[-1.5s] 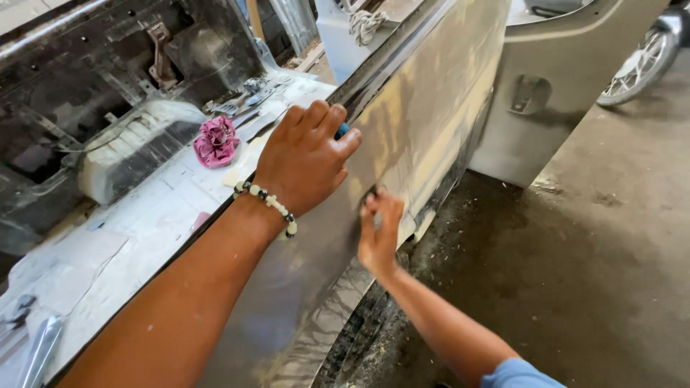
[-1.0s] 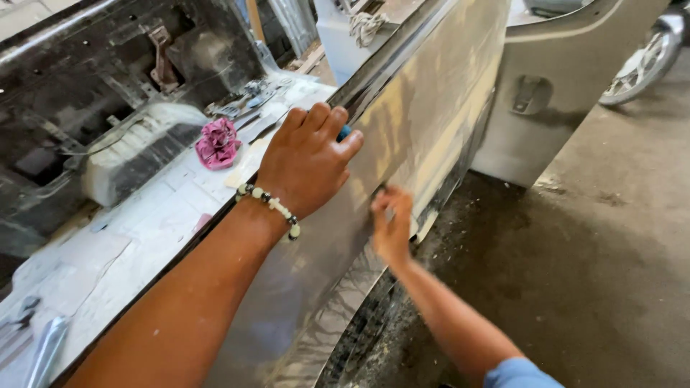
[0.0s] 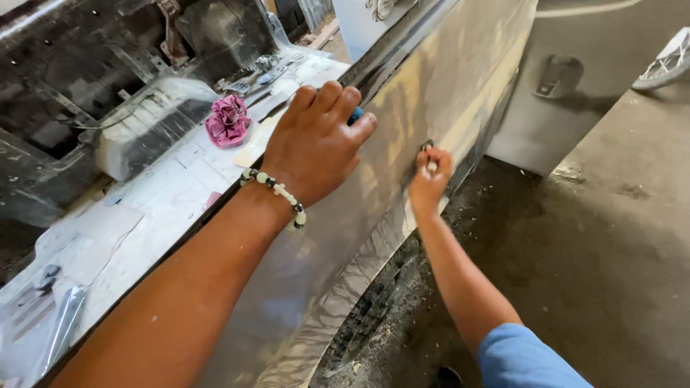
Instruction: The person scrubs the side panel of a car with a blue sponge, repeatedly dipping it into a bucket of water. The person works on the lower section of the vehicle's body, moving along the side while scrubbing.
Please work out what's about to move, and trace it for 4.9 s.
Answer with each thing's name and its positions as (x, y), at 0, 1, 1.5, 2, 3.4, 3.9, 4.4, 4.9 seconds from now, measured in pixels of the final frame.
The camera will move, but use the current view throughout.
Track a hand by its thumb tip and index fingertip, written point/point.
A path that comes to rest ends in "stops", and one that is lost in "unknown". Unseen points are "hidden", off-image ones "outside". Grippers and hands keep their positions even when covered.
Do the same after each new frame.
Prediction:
blue sponge cloth: (355, 114) (363, 116) (369, 111) (372, 112) (371, 110) (375, 132) (379, 127) (373, 114)
small dark sandpaper piece: (428, 151) (367, 244) (379, 222) (394, 204) (321, 248) (363, 185) (380, 171) (426, 84)
left hand: (348, 148)/(366, 120) (357, 150)/(373, 122) (360, 145)/(379, 121) (363, 146)/(381, 118) (363, 145)/(384, 115) (370, 150)/(394, 100) (369, 141)/(397, 96) (376, 139)/(387, 119)
right hand: (417, 161)/(421, 160) (365, 246)/(370, 244) (377, 224)/(382, 224) (381, 211)/(387, 212) (314, 260)/(319, 257) (351, 176)/(358, 176) (372, 165)/(374, 162) (425, 87)/(430, 87)

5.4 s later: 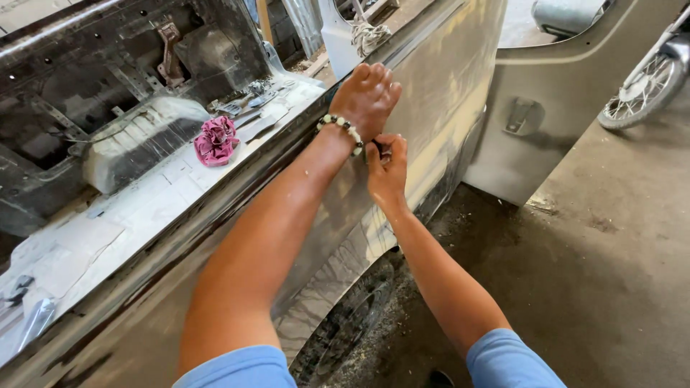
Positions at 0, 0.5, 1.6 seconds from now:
blue sponge cloth: (285, 163) (262, 173) (293, 295)
small dark sandpaper piece: (383, 151) (376, 154) (339, 292)
left hand: (388, 100)/(390, 86) (316, 202)/(319, 189) (317, 318)/(323, 287)
right hand: (372, 144)/(379, 138) (370, 156)/(376, 152) (327, 298)/(326, 284)

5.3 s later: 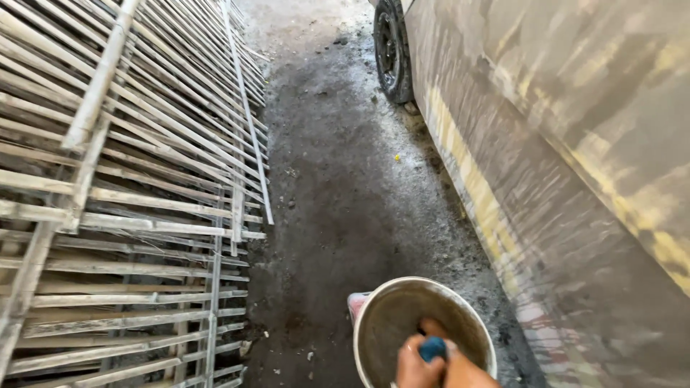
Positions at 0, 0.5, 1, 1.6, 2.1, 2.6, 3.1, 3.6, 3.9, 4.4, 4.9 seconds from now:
blue sponge cloth: (432, 349) (410, 342) (389, 336) (383, 302) outside hidden hidden hidden hidden hidden hidden
left hand: (440, 360)/(428, 342) (426, 373)/(416, 361) (400, 322)/(399, 322) (398, 301)/(389, 303) outside unknown

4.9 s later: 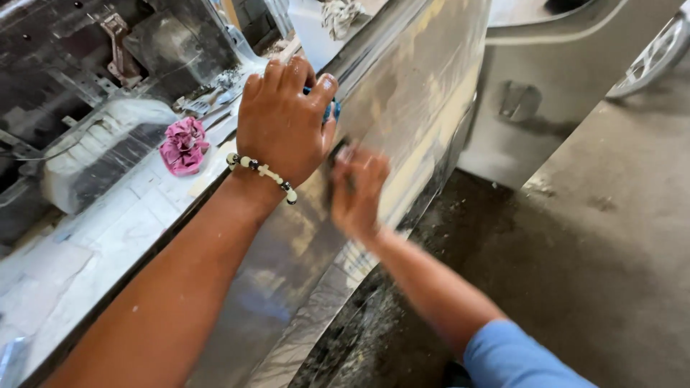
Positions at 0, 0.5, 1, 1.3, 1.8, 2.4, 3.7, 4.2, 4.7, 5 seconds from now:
blue sponge cloth: (329, 108) (325, 118) (323, 122) (320, 119) (316, 122) (315, 119) (317, 118) (325, 117) (389, 56) (273, 131)
small dark sandpaper piece: (343, 152) (381, 102) (380, 108) (372, 121) (379, 117) (340, 185) (350, 183) (325, 216) (345, 178) (319, 182)
left hand: (331, 118)/(330, 86) (331, 131)/(323, 93) (329, 134)/(322, 93) (324, 134)/(319, 89) (316, 133)/(314, 87) (314, 135)/(315, 89) (310, 125)/(315, 81) (308, 106)/(326, 76) (382, 42)/(395, 24) (277, 164)/(280, 121)
right hand: (348, 157)/(351, 146) (374, 118)/(375, 111) (370, 126)/(374, 122) (362, 147)/(366, 141) (371, 131)/(373, 127) (362, 187)/(354, 181) (350, 185)/(353, 182) (321, 223)/(325, 216) (343, 181)/(346, 176) (324, 176)/(329, 170)

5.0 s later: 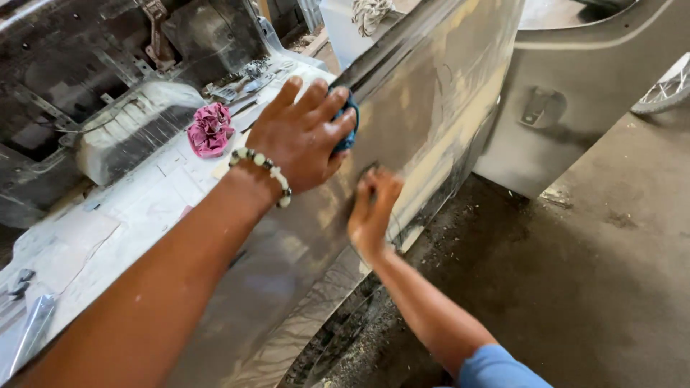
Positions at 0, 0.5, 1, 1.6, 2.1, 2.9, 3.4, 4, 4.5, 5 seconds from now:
blue sponge cloth: (346, 122) (346, 141) (338, 141) (338, 138) (338, 135) (344, 132) (346, 134) (344, 128) stops
small dark sandpaper piece: (371, 174) (358, 177) (391, 178) (416, 152) (386, 193) (421, 153) (412, 170) (400, 180) (421, 147) (434, 134)
left hand: (345, 152)/(353, 113) (336, 155)/(347, 119) (326, 158)/(340, 123) (329, 158)/(341, 123) (325, 155)/(339, 121) (336, 158)/(346, 118) (335, 154)/(346, 116) (336, 152)/(346, 115) (334, 150)/(347, 111) (333, 146)/(348, 109)
right hand: (376, 168)/(382, 163) (369, 169)/(372, 166) (388, 172)/(391, 170) (409, 161)/(411, 162) (390, 189)/(392, 191) (416, 161)/(418, 162) (413, 169)/(414, 168) (404, 174)/(406, 173) (420, 151)/(424, 152) (430, 139)/(432, 140)

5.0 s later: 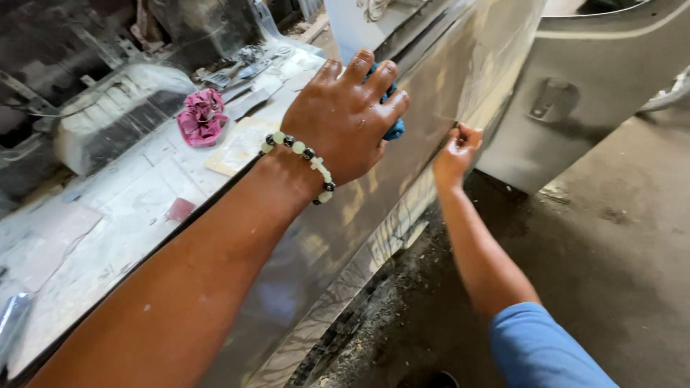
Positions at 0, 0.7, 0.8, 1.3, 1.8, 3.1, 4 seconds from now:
blue sponge cloth: (392, 117) (403, 116) (411, 113) (414, 117) stops
small dark sandpaper piece: (458, 131) (419, 183) (452, 145) (456, 138) (443, 150) (414, 169) (404, 202)
left hand: (376, 139)/(398, 97) (389, 139)/(410, 96) (395, 140)/(416, 97) (399, 127)/(419, 90) (399, 124)/(420, 87) (400, 122)/(422, 84) (404, 125)/(424, 82)
right hand: (454, 137)/(456, 138) (438, 185)/(431, 178) (463, 150)/(455, 150) (445, 148)/(449, 149) (430, 160)/(432, 161) (405, 175)/(410, 173) (396, 203)/(401, 200)

